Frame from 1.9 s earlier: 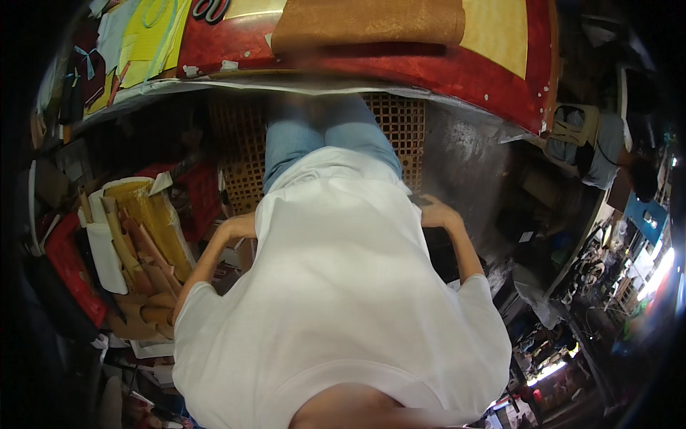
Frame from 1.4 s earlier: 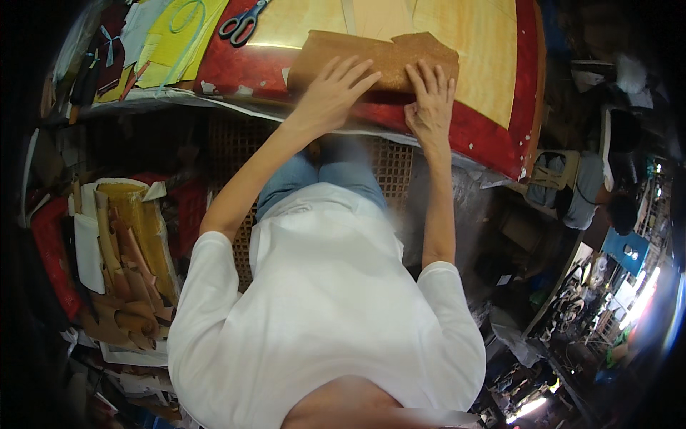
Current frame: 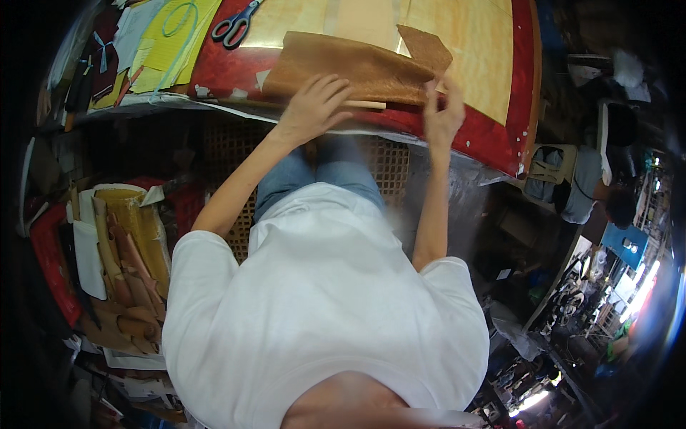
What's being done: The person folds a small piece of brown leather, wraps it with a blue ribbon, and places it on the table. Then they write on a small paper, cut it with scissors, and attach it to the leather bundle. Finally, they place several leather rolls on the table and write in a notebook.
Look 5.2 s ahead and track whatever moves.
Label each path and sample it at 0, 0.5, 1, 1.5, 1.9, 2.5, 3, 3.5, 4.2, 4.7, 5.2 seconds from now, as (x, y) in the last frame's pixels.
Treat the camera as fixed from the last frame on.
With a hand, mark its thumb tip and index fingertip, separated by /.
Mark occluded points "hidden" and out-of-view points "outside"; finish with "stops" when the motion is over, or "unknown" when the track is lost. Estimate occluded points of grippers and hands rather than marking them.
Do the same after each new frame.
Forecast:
brown leather piece: (364, 69) (368, 75) (360, 88) (362, 79) (346, 85) (350, 75) (360, 77) (350, 90) (352, 92) (351, 77) (362, 71)
beige sheet: (364, 19) (364, 19) (364, 19) (364, 19) (364, 19) (364, 19) (364, 19) (357, 48) (361, 30) (362, 25) (353, 18)
left hand: (347, 110)/(352, 87) (357, 57)/(355, 46) (366, 121)/(382, 107) (354, 62)/(357, 56) (346, 63)/(352, 51) (328, 101)/(350, 86) (334, 104)/(352, 85) (331, 105)/(339, 91) (345, 90)/(351, 81) (348, 83)/(350, 70) (351, 73)/(359, 60)
right hand: (428, 85)/(439, 76) (429, 63)/(444, 52) (426, 57)/(433, 58) (440, 63)/(438, 56) (350, 100)/(358, 70) (378, 100)/(360, 80) (383, 102)/(369, 82) (364, 108)/(362, 93) (363, 100)/(359, 88) (360, 81)/(363, 64) (366, 68)/(366, 53)

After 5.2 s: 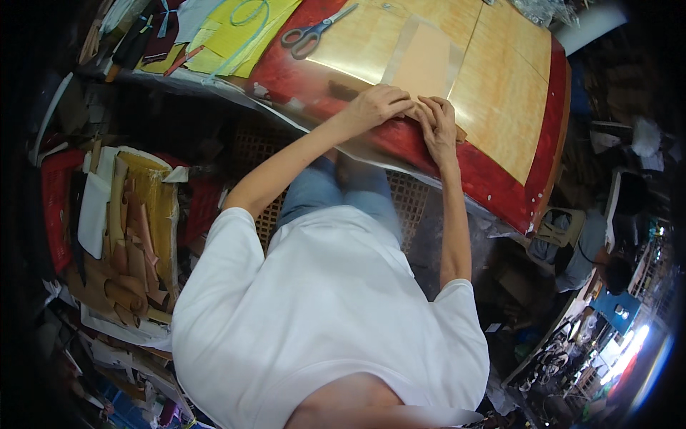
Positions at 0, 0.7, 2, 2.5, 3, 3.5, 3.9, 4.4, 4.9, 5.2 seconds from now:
brown leather piece: (405, 110) (402, 105) (399, 91) (399, 120) (413, 105) (407, 107) (429, 119) (416, 120) (412, 117) (406, 116)
beige sheet: (422, 66) (419, 76) (408, 86) (406, 114) (414, 102) (410, 103) (435, 116) (421, 116) (425, 111) (416, 112)
blue ribbon: (249, 19) (249, 19) (249, 19) (249, 19) (248, 24) (323, 36) (365, 38) (366, 39) stops
left hand: (401, 113)/(412, 102) (404, 107)/(409, 97) (389, 97)/(401, 84) (390, 118)/(386, 91) (241, 56)/(235, 49) (351, 60)/(353, 57) (427, 121)/(430, 109) (416, 123)/(416, 101) (414, 115)/(414, 100) (410, 103)/(412, 96)
right hand: (416, 110)/(418, 97) (410, 116)/(419, 98) (412, 117)/(423, 109) (410, 112)/(411, 100) (422, 93)/(413, 90) (419, 98)/(409, 85) (439, 111)/(441, 103) (423, 136)/(416, 135) (420, 110)/(413, 109) (414, 109)/(414, 99)

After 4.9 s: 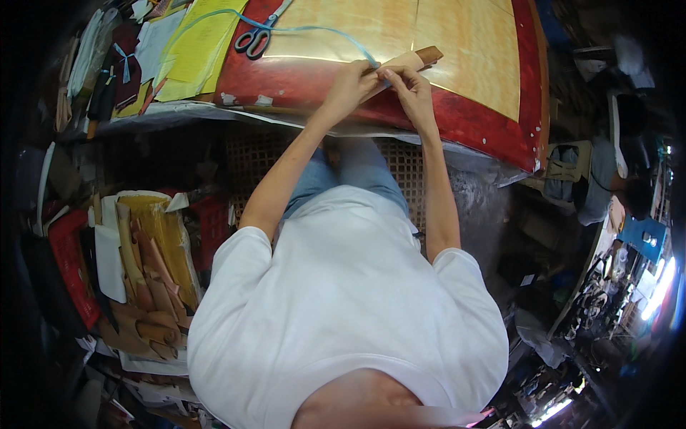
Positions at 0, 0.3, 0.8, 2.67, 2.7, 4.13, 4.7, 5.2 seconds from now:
brown leather piece: (381, 80) (375, 81) (365, 90) (380, 81) (381, 81) (384, 98) (382, 98) (383, 86)
beige sheet: (392, 71) (383, 75) (369, 84) (391, 70) (391, 70) (380, 82) (378, 80) (383, 74)
blue ribbon: (311, 28) (313, 23) (330, 29) (309, 64) (310, 65) (327, 26) (317, 33) (294, 34)
left hand: (382, 78)/(378, 64) (374, 67)/(374, 60) (362, 70)/(366, 62) (376, 61)/(370, 61) (376, 61)/(370, 61) (381, 84)/(382, 76) (379, 79)/(378, 80) (363, 57)/(361, 51)
right hand: (386, 71)/(379, 72) (380, 72)/(377, 63) (381, 62)/(384, 48) (373, 87)/(375, 83) (373, 85)/(375, 81) (392, 84)/(395, 77) (379, 88)/(384, 81) (400, 87)/(404, 85)

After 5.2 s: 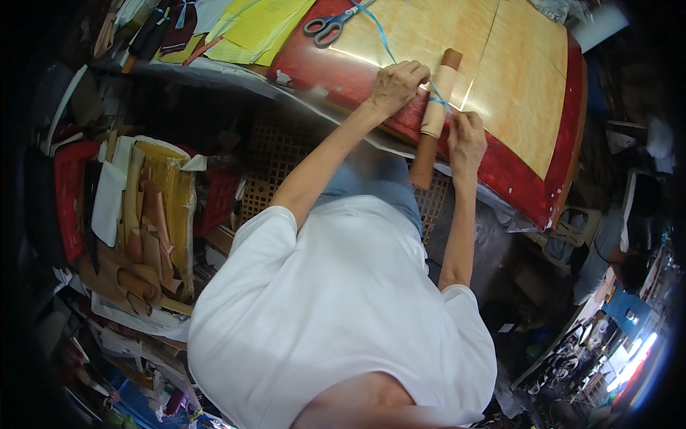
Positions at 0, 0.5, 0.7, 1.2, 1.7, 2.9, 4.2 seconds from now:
brown leather piece: (435, 113) (465, 97) (468, 88) stops
beige sheet: (438, 102) (458, 86) (460, 78) stops
blue ribbon: (384, 41) (387, 33) (387, 33) (387, 33) (400, 31) (334, 17) (353, 20)
blue-handled scissors: (337, 23) (339, 19) (345, 29) (386, 101) (461, 149) (429, 106) (445, 84)
left hand: (425, 80)/(425, 74) (366, 23)/(355, 12) (354, 35)/(344, 27) (390, 76)/(404, 74) (453, 82)/(454, 69) (380, 59)/(380, 52) (299, 171)/(309, 169)
right hand: (451, 119)/(454, 118) (449, 108)/(456, 101) (451, 101)/(457, 93) (413, 127)/(384, 119) (466, 168)/(434, 168) (422, 125)/(438, 131) (373, 295)/(376, 287)

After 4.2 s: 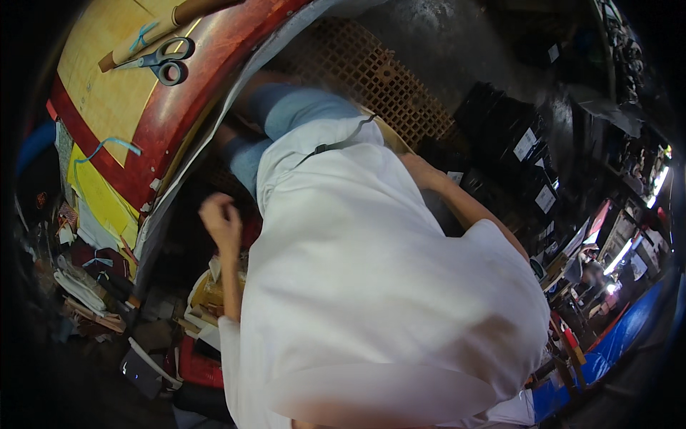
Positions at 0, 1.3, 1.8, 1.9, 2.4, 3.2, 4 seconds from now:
left hand: (228, 206)/(227, 198) (304, 258)/(299, 251) (311, 231)/(312, 217) (308, 227)/(309, 214) (186, 190)/(181, 181) (76, 142)/(68, 139) (51, 151)/(55, 145)
right hand: (392, 182)/(388, 170) (406, 184)/(402, 176) (421, 134)/(416, 123) (408, 112)/(402, 101) (176, 95)/(167, 80) (135, 38)/(136, 26) (104, 43)/(103, 30)

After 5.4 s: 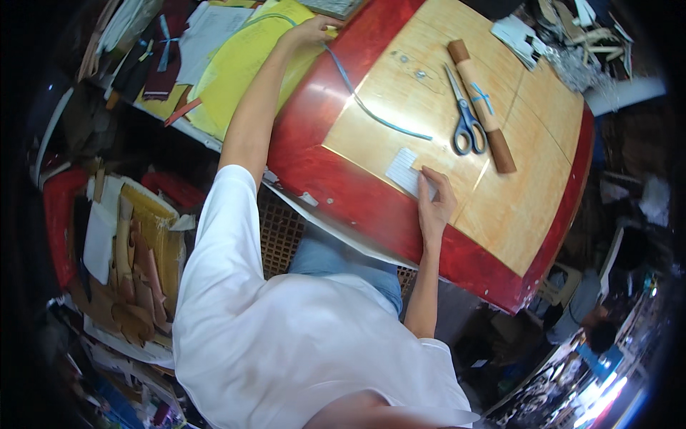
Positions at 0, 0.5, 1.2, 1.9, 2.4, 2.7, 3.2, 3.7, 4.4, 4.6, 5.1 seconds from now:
small lined paper: (409, 175) (410, 176) (423, 190) (434, 223) stops
black pen: hidden (334, 26) (449, 206) (464, 250) (459, 258) stops
left hand: (332, 39)/(345, 26) (336, 31)/(328, 29) (424, 210)/(424, 200) (415, 226)/(427, 219) (409, 230)/(422, 226) stops
right hand: (421, 177)/(423, 169) (422, 175)/(423, 168) (429, 200)/(448, 192) (464, 227)/(470, 217) (444, 240)/(437, 237) stops

